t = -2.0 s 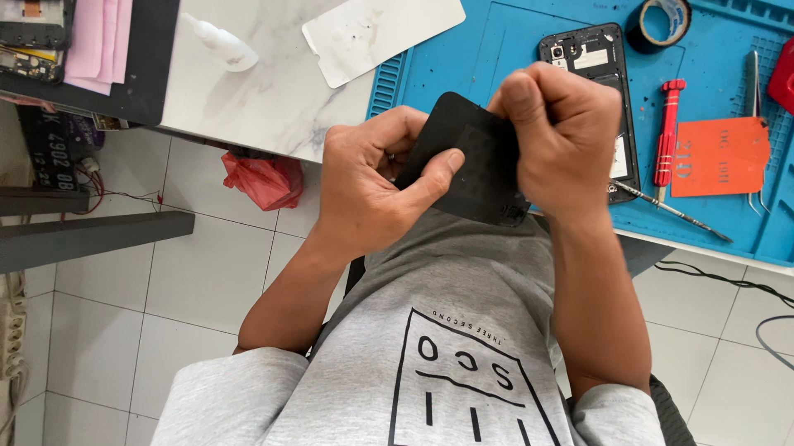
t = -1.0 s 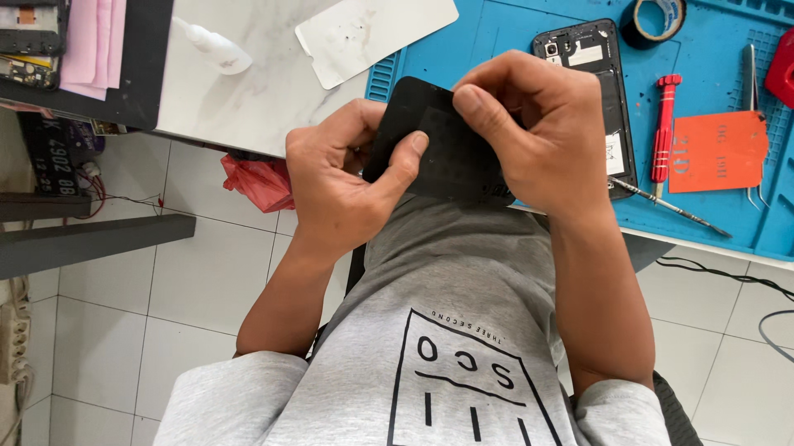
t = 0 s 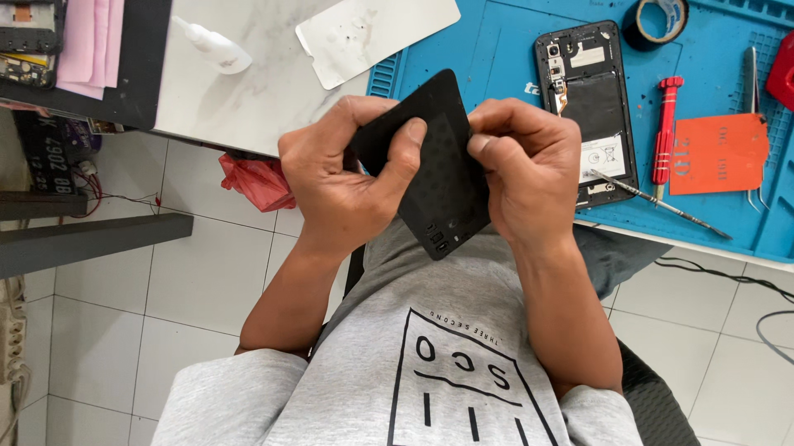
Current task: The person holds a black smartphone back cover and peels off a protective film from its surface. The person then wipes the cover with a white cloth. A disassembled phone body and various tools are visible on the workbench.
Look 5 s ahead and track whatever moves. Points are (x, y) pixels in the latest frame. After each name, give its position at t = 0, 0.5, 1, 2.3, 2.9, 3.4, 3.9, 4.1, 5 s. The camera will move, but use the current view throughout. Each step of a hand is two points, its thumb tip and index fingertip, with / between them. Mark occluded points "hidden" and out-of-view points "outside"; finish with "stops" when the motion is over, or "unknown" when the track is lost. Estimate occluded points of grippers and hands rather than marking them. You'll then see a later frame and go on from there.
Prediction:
black smartphone back cover: (429, 164) (428, 161) (427, 161) (429, 163) (434, 158) (434, 157) (440, 157) (437, 156) (431, 99)
left hand: (412, 122)/(402, 127) (411, 119)/(399, 127) (411, 117)/(396, 128) (414, 118)/(402, 125) (420, 113)/(405, 123) (420, 110)/(405, 123) (427, 106)/(411, 117) (421, 102)/(403, 114) (453, 99)/(434, 119)
right hand: (476, 143)/(468, 126) (475, 141)/(471, 127) (475, 143)/(470, 132) (470, 154)/(470, 141) (490, 143)/(480, 138) (501, 134)/(480, 145) (507, 139)/(487, 143) (483, 140)/(482, 155) (478, 113)/(472, 124)

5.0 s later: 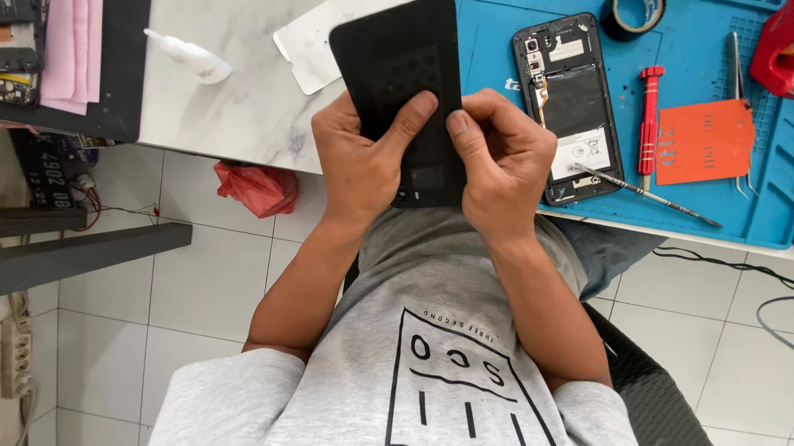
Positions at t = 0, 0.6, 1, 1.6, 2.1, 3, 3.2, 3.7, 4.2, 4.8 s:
left hand: (429, 98)/(413, 119) (433, 94)/(417, 118) (436, 92)/(420, 114) (436, 89)/(412, 121) (439, 91)/(415, 124) (436, 89)/(412, 119) (440, 90)/(409, 126) (431, 86)/(422, 91) (408, 89)/(399, 94) (424, 85)/(416, 92)
right hand: (455, 111)/(451, 122) (460, 103)/(457, 127) (467, 82)/(476, 140) (458, 82)/(467, 134) (462, 81)/(481, 140) (462, 136)/(456, 102) (461, 90)/(474, 144) (473, 102)/(458, 122) (465, 123)/(456, 119) (468, 100)/(462, 134)

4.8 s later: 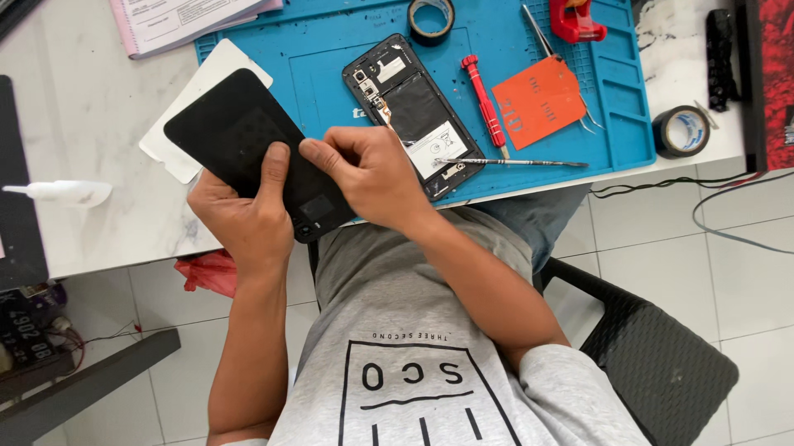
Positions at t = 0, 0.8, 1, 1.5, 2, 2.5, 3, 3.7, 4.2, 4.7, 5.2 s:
left hand: (278, 145)/(271, 154) (267, 144)/(260, 152) (270, 141)/(258, 145) (293, 149)/(246, 134) (279, 149)/(264, 134) (272, 150)/(254, 135) (276, 149)/(262, 137) (274, 150)/(258, 138) (276, 148)/(260, 149) (276, 148)/(261, 144) (278, 148)/(263, 138)
right hand: (309, 148)/(320, 175) (303, 146)/(309, 173) (318, 172)/(312, 173) (324, 159)/(345, 187) (313, 148)/(333, 176) (305, 131)/(346, 173) (322, 160)/(329, 168) (332, 156)/(331, 162) (327, 149)/(332, 160) (331, 151)/(328, 158) (328, 149)/(348, 179)

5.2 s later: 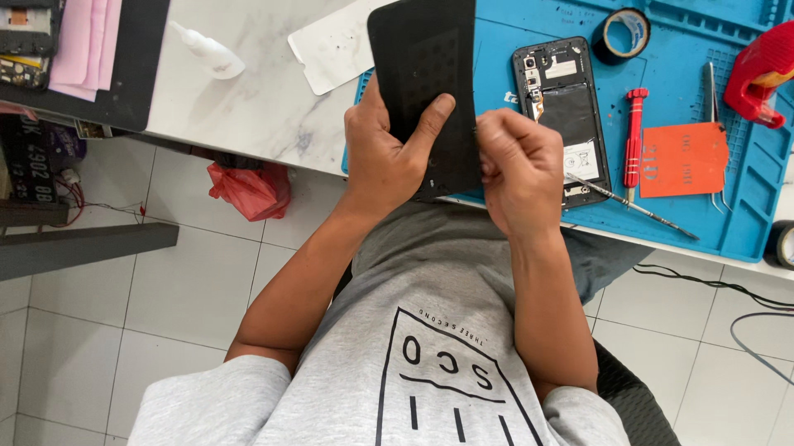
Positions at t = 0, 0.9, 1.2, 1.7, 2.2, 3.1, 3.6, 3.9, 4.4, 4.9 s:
black smartphone back cover: (429, 92) (424, 92) (424, 91) (418, 86) (414, 91) (425, 94) (423, 94) (415, 92) (360, 91) (375, 124)
left hand: (447, 97)/(428, 82) (440, 94)/(426, 77) (447, 96)/(419, 66) (437, 90)/(410, 58) (441, 93)/(416, 54) (445, 99)/(424, 72) (440, 98)/(422, 57) (432, 98)/(414, 65) (367, 82)/(356, 57) (389, 144)/(367, 119)
right hand: (483, 119)/(485, 156) (468, 123)/(465, 156) (500, 114)/(505, 159) (469, 129)/(461, 137) (470, 151)/(455, 134) (479, 149)/(469, 154) (498, 112)/(490, 127) (465, 65)/(467, 101) (429, 116)/(429, 98) (469, 116)/(456, 167)

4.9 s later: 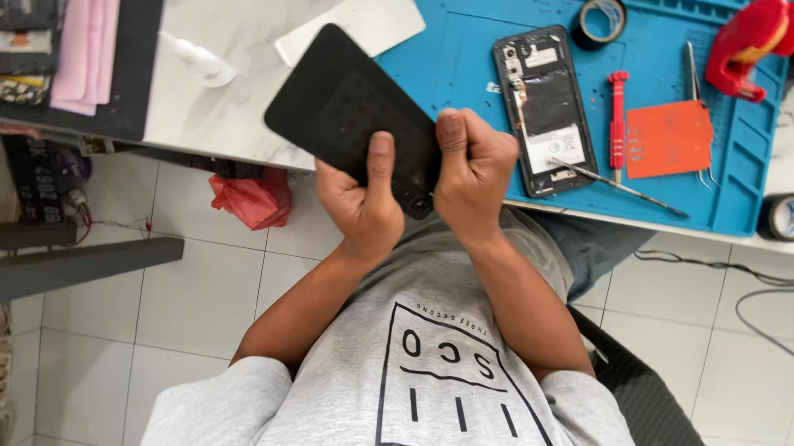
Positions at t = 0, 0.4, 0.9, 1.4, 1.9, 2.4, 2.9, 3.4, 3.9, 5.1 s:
black smartphone back cover: (362, 121) (355, 121) (354, 121) (362, 122) (372, 121) (375, 122) (369, 122) (394, 136) (345, 121) (373, 115)
left hand: (377, 141)/(354, 117) (372, 137)/(349, 123) (369, 135)/(349, 120) (379, 139)/(357, 125) (385, 137)/(363, 122) (396, 135)/(376, 117) (391, 136)/(372, 122) (409, 140)/(393, 122) (371, 135)/(342, 128) (384, 120)/(360, 104)
right hand: (452, 109)/(443, 159) (418, 131)/(431, 137) (443, 119)/(435, 129) (481, 101)/(441, 143) (472, 98)/(456, 154) (476, 98)/(466, 155) (452, 110)/(458, 126) (491, 101)/(472, 126) (523, 104)/(489, 140) (461, 140)/(452, 153)

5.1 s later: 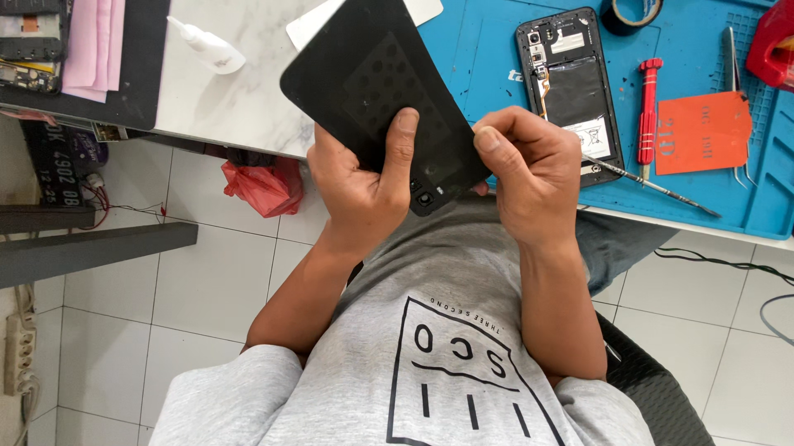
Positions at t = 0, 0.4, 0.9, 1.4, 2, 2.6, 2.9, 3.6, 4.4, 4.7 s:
right hand: (479, 131)/(469, 145) (474, 142)/(473, 148) (475, 136)/(471, 145) (479, 136)/(473, 155) (478, 148)/(474, 154) (480, 150)/(479, 151) (474, 141)/(473, 153) (480, 153)/(477, 154) (477, 146)/(474, 153) (498, 140)/(482, 147)

